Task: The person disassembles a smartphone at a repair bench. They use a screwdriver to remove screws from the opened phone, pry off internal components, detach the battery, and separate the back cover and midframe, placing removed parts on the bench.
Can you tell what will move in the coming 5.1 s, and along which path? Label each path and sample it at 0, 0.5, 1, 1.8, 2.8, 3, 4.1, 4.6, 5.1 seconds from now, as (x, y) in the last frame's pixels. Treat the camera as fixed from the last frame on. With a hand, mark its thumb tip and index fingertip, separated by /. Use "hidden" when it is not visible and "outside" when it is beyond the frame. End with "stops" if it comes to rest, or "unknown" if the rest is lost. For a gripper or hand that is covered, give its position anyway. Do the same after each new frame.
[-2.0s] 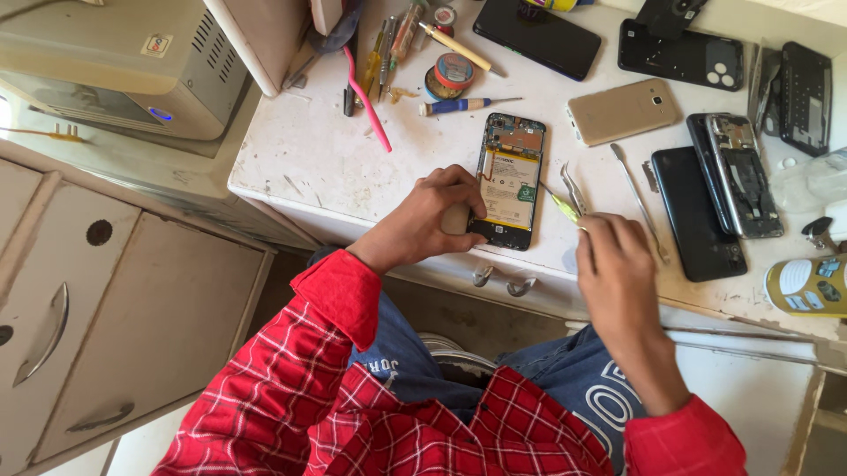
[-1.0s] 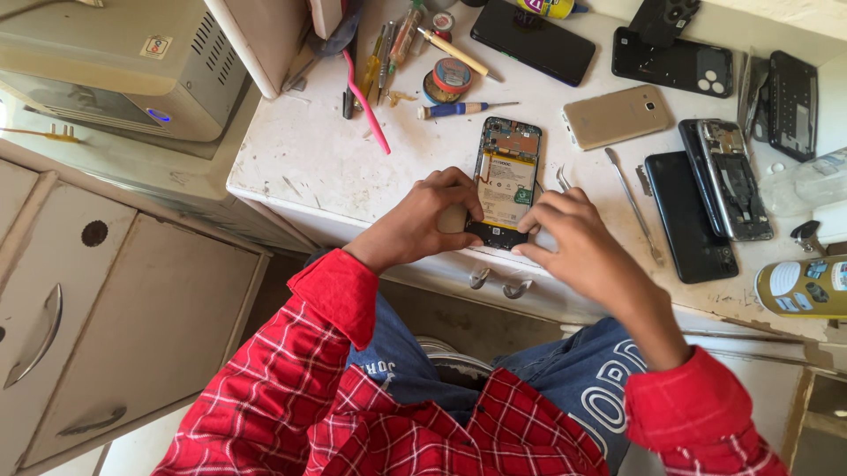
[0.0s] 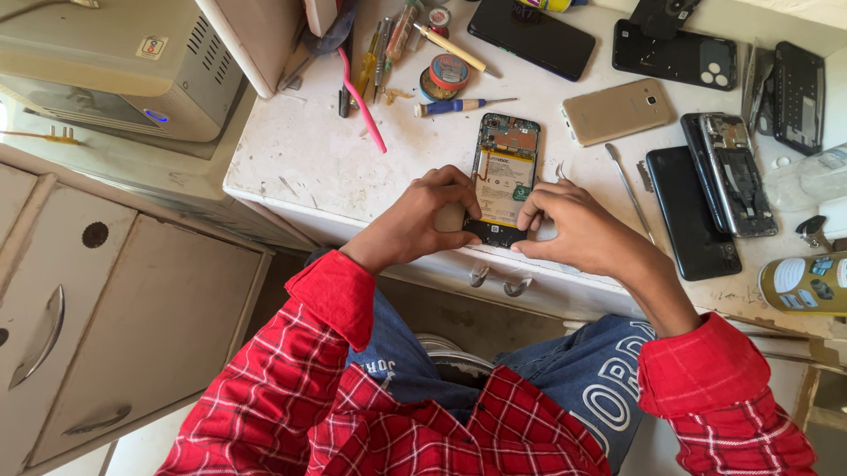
opened smartphone: (503, 180) (504, 183) (510, 183) (530, 179) (541, 175) (544, 173) (552, 150) stops
small black speaker cover: (495, 234) (496, 235) (500, 233) (516, 227) (528, 213) (532, 209) (529, 172) (529, 168) (508, 153)
left hand: (471, 244)/(474, 219) (472, 248)/(474, 221) (476, 248)/(478, 219) (492, 242)/(493, 216) (503, 229)/(504, 203) (510, 225)/(510, 200) (505, 190)/(504, 166) (505, 186)/(504, 161) (484, 171)/(482, 146)
right hand: (520, 252)/(529, 229) (521, 253)/(532, 230) (524, 250)/(534, 226) (541, 243)/(551, 218) (553, 232)/(564, 207) (553, 229)/(566, 202) (562, 216)/(574, 210) (567, 211)/(576, 208) (559, 152)/(568, 151)

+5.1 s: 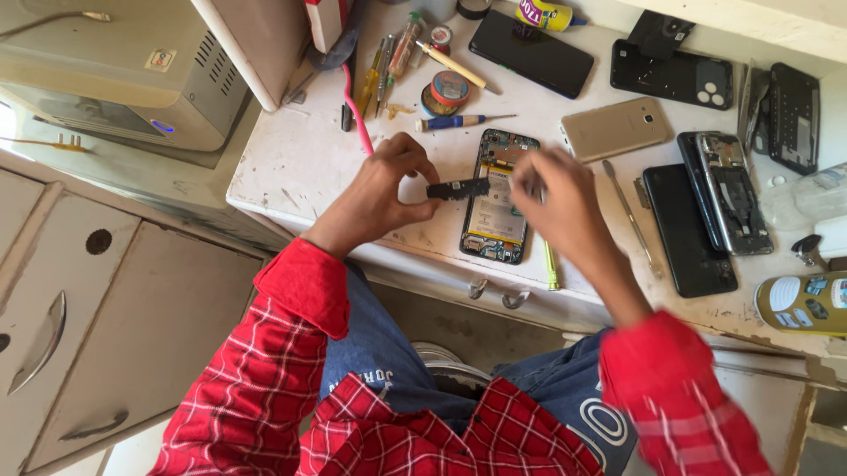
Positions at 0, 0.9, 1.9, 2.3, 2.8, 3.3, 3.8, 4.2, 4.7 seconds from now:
opened smartphone: (500, 197) (500, 197) (500, 197) (500, 197) (500, 197) (500, 197) (500, 197) (500, 197) (485, 177)
small black speaker cover: (458, 189) (446, 145) (449, 144) (427, 135) stops
blue screwdriver: (461, 122) (461, 113) (441, 99) stops
pink toothbrush: (357, 116) (352, 110) (335, 97) stops
left hand: (434, 207)/(432, 182) (432, 167)/(421, 145) (436, 162)/(426, 142) (426, 168)/(420, 133) (458, 245)/(452, 215) (458, 223)/(436, 205) stops
right hand: (514, 187)/(521, 186) (596, 229)/(596, 222) (578, 312)/(578, 302) (564, 296)/(570, 283) (568, 248)/(570, 251) (563, 230)/(580, 211) (553, 217)/(568, 201) (490, 202)/(523, 206) (499, 189)/(521, 188)

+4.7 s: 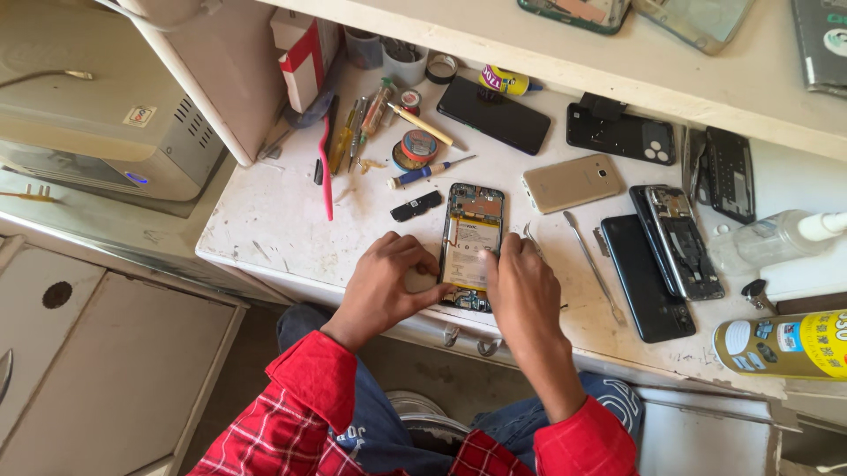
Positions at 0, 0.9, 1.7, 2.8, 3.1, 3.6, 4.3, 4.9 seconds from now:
opened smartphone: (472, 247) (477, 248) (483, 238) (461, 187) (457, 205) (453, 224) (460, 235) (471, 238)
phone battery with yellow edges: (471, 255) (479, 254) (482, 246) hidden hidden (453, 238) (461, 246) (471, 250)
left hand: (450, 291)/(429, 275) (458, 297)/(442, 259) (458, 267)/(440, 242) (476, 208)/(475, 158) (485, 234)/(491, 186) (422, 194)/(485, 201) (434, 197)/(494, 226) (449, 205)/(479, 201)
right hand: (485, 255)/(506, 254) (497, 254)/(515, 254) (498, 240)/(510, 250) (505, 264)/(514, 268) (512, 299)/(518, 303) (475, 262)/(505, 262) (487, 255)/(491, 271) (496, 255)/(501, 255)

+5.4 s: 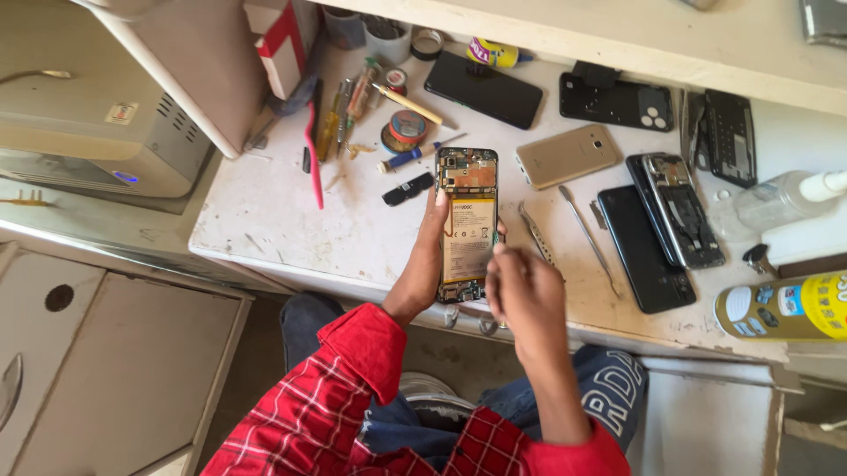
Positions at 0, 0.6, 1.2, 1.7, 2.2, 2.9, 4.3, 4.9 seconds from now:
opened smartphone: (467, 225) (465, 217) (472, 224) (476, 225) (474, 224) (480, 225) (423, 209) (447, 217)
phone battery with yellow edges: (470, 238) (467, 235) (475, 242) (477, 242) (476, 241) (482, 242) (666, 202) (555, 236)
left hand: (436, 191)/(481, 191) (442, 197)/(471, 182) (448, 200)/(475, 181) (454, 202)/(486, 184) (453, 200)/(476, 175) (456, 199)/(487, 184) (415, 180)/(451, 190) (423, 177)/(474, 189)
right hand: (497, 249)/(488, 269) (505, 230)/(481, 225) (509, 244)/(501, 242) (495, 244)/(509, 250) (497, 251)/(504, 228) (509, 239)/(523, 242) (665, 208)/(655, 220) (576, 240)/(593, 265)

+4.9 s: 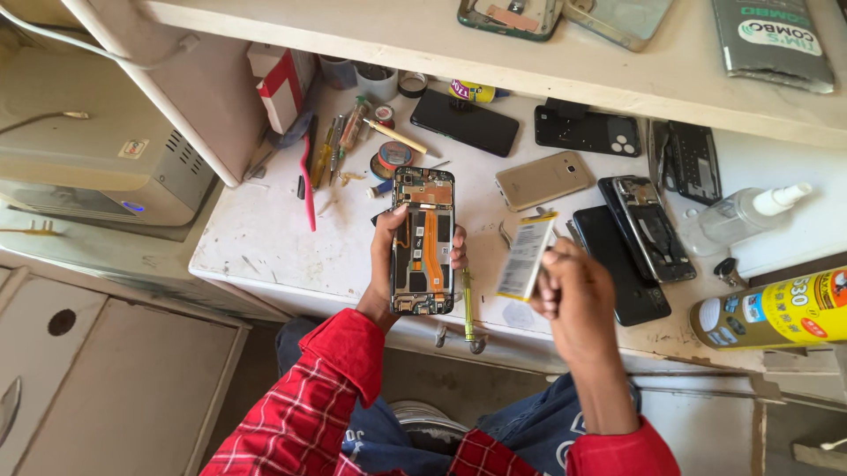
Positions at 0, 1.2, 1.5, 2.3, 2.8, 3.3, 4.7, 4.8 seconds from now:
opened smartphone: (423, 241) (428, 240) (429, 240) (441, 246) (440, 246) (438, 246) (451, 260) (450, 260)
phone battery with yellow edges: (525, 257) (505, 173) (501, 178) (505, 190) stops
left hand: (400, 203)/(449, 214) (395, 206)/(452, 194) (397, 207)/(456, 197) (411, 211)/(461, 199) (411, 213)/(460, 201) (410, 211)/(459, 201) (428, 222)/(464, 234) (427, 223)/(463, 235)
right hand: (547, 260)/(564, 284) (507, 197)/(504, 187) (505, 206)/(507, 197) (451, 314)/(436, 277) (447, 318)/(436, 277) (446, 317)/(437, 279) (461, 245)/(466, 240) (461, 248)/(466, 242)

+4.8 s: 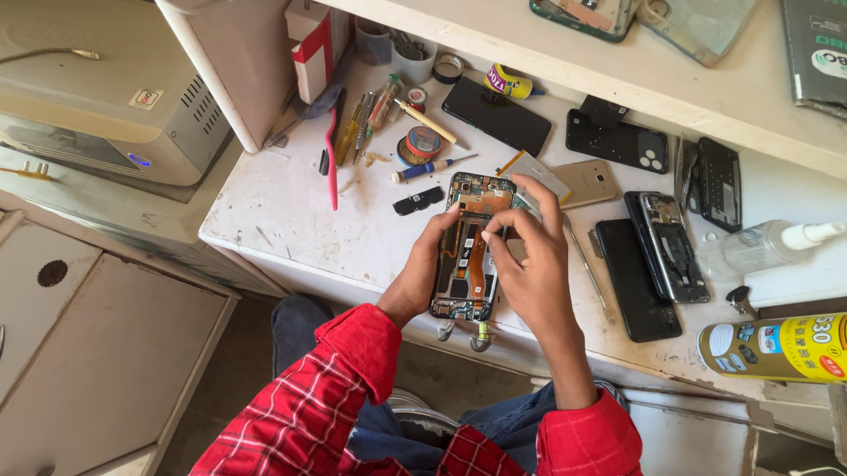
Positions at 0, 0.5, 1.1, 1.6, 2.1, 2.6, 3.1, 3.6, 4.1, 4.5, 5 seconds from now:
opened smartphone: (471, 247) (468, 248) (467, 248) (465, 246) (465, 246) (458, 243) (456, 239) (460, 236) (459, 238) (458, 233) (458, 228)
left hand: (452, 207)/(485, 224) (446, 207)/(486, 217) (442, 208)/(484, 220) (443, 204)/(495, 220) (439, 200)/(498, 224) (433, 195)/(489, 211) (423, 193)/(477, 197) (426, 192)/(481, 187) (426, 195)/(481, 204) (428, 196)/(483, 213) (436, 199)/(462, 190)
right hand: (487, 236)/(493, 230) (485, 240)/(510, 213) (488, 260)/(504, 224) (479, 262)/(502, 225) (469, 287)/(503, 222) (495, 266)/(504, 229) (424, 307)/(468, 266) (433, 300)/(463, 268) (432, 301)/(461, 262) (437, 297)/(465, 258) (439, 293)/(464, 254)

